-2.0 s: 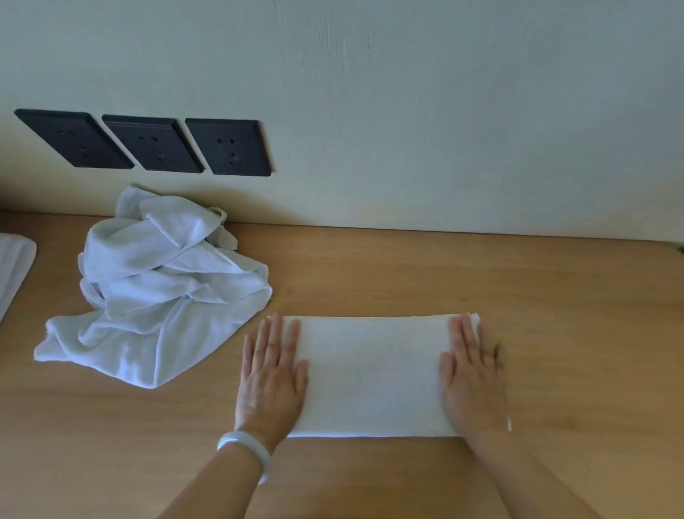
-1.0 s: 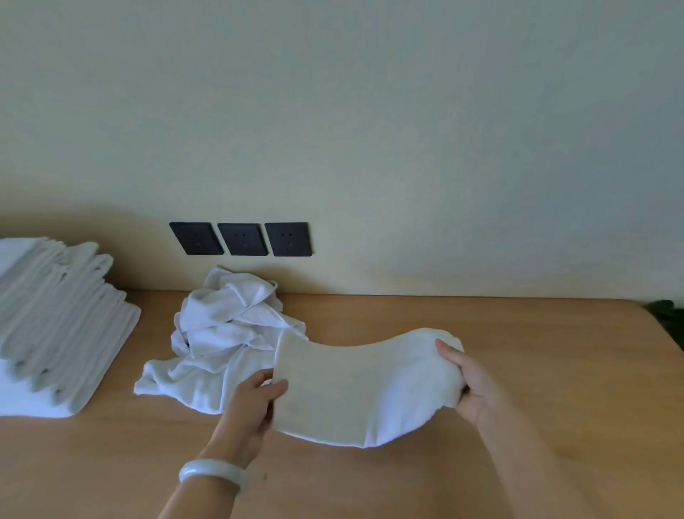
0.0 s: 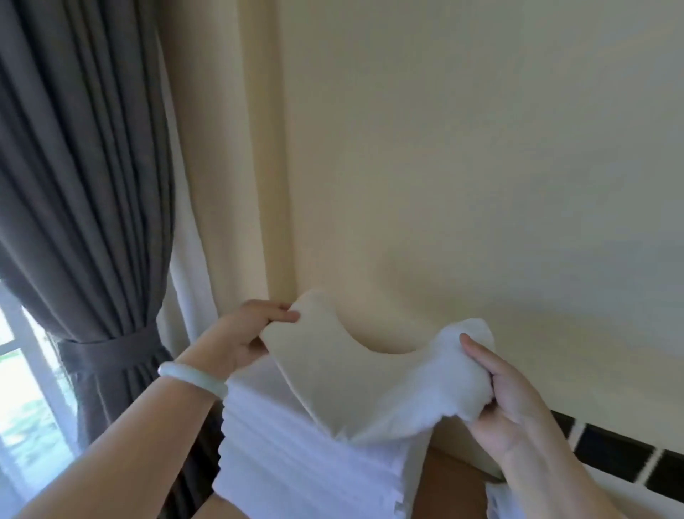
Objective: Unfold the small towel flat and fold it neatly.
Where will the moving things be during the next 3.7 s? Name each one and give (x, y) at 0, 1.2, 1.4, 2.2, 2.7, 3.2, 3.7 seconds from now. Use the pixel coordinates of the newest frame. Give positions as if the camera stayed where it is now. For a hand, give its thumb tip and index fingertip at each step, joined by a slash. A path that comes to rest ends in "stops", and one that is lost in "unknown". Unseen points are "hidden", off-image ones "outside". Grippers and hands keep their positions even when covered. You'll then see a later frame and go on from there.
small white towel: (376, 394) (348, 398) (350, 396) (325, 384) (325, 384) hidden hidden
left hand: (300, 322)/(305, 318) (261, 342)/(264, 334) (318, 348)/(321, 335) outside outside outside outside
right hand: (454, 344)/(436, 342) (402, 402)/(416, 395) (412, 416)/(428, 395) outside outside outside outside

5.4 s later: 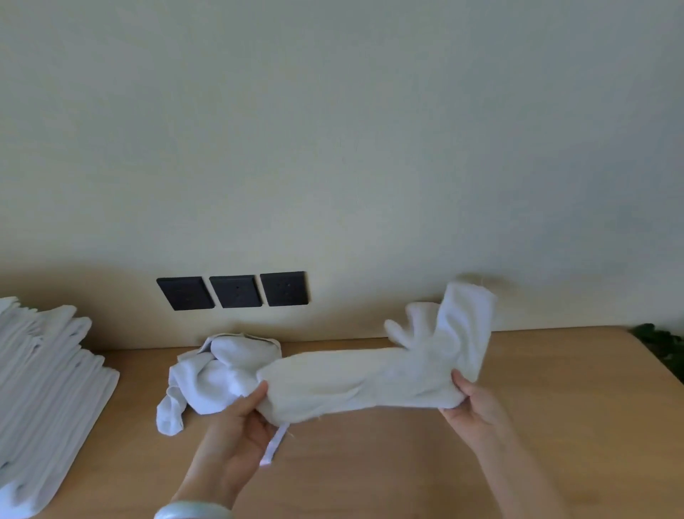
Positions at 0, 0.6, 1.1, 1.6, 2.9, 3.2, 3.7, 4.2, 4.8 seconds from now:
small white towel: (379, 377) (363, 428) (349, 427) (366, 444) (365, 449) (359, 393) (376, 417) (346, 384) (383, 393)
right hand: (442, 368)/(443, 363) (455, 414)/(465, 412) (477, 421)/(486, 415) (397, 385)/(393, 385) (355, 372)/(350, 373) (428, 291)/(426, 290) (461, 314)/(461, 313) (475, 322)/(476, 333) (497, 303)/(499, 317)

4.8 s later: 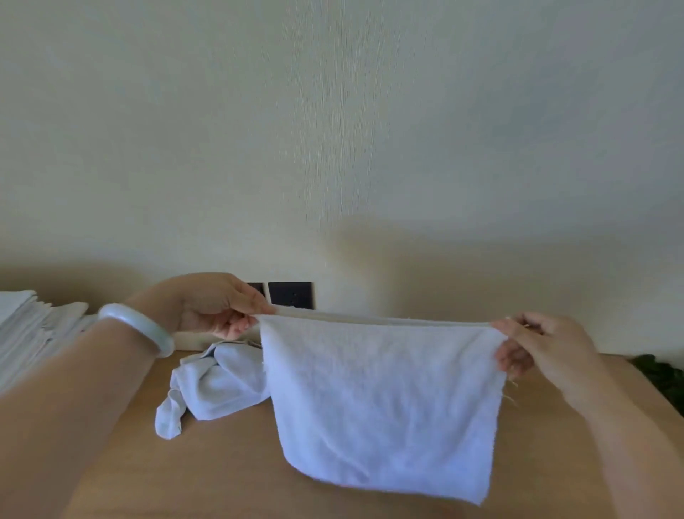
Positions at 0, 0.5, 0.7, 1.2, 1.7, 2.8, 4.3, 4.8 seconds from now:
small white towel: (385, 405) (388, 343) (376, 420) (375, 468) stops
left hand: (279, 326)/(272, 326) (275, 345)/(280, 347) (279, 489)/(285, 483) outside outside/(327, 488) (319, 429)/(308, 402) (354, 508)/(349, 468) outside
right hand: (498, 322)/(500, 336) (519, 349)/(516, 365) (482, 485)/(482, 488) outside outside/(371, 486) (417, 403)/(431, 386) (374, 492)/(378, 463) outside/(437, 514)

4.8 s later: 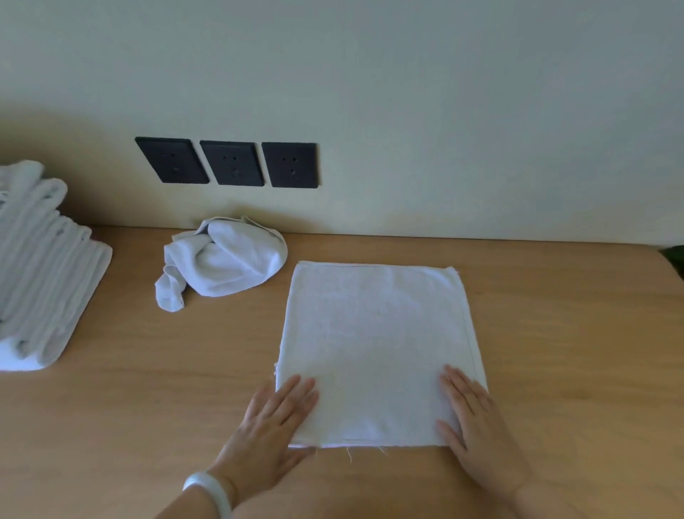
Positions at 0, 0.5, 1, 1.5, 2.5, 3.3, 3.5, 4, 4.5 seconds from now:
small white towel: (379, 351) (379, 391) (375, 385) (371, 371) (371, 377) (373, 380) stops
left hand: (311, 447)/(311, 397) (295, 443)/(294, 441) (288, 360)/(279, 361) (272, 335)/(274, 342) (277, 343)/(274, 356) (328, 386)/(324, 350) (320, 377)/(315, 346) (267, 432)/(265, 424) (276, 427)/(280, 419)
right hand: (439, 419)/(440, 379) (491, 448)/(478, 451) (459, 356)/(454, 351) (453, 323)/(452, 330) (448, 332)/(452, 346) (417, 363)/(426, 338) (434, 365)/(447, 330) (481, 415)/(481, 420) (478, 400)/(477, 396)

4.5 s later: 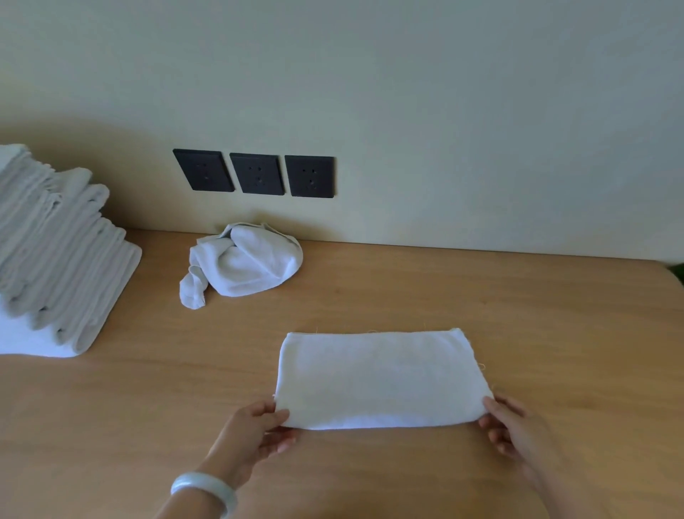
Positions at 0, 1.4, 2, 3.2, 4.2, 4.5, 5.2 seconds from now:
small white towel: (382, 380) (385, 379) (385, 379) (70, 233) outside outside outside
left hand: (287, 419)/(292, 412) (356, 388)/(355, 357) (325, 375)/(312, 338) outside outside outside (126, 240)/(144, 224)
right hand: (483, 403)/(482, 399) (362, 380)/(362, 352) (442, 378)/(452, 342) (92, 148)/(133, 163) outside outside (213, 265)/(214, 257)

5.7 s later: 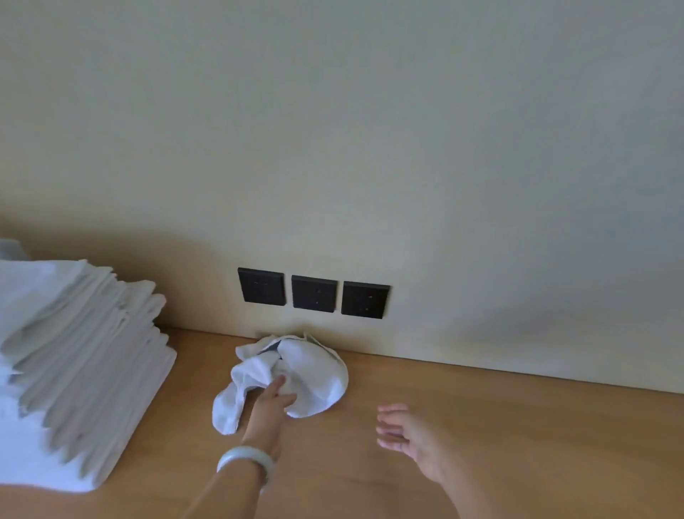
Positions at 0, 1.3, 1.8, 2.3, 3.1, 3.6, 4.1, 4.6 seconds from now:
small white towel: (291, 377) hidden (395, 470) (400, 461) (439, 505) (451, 518) (462, 509) (467, 430)

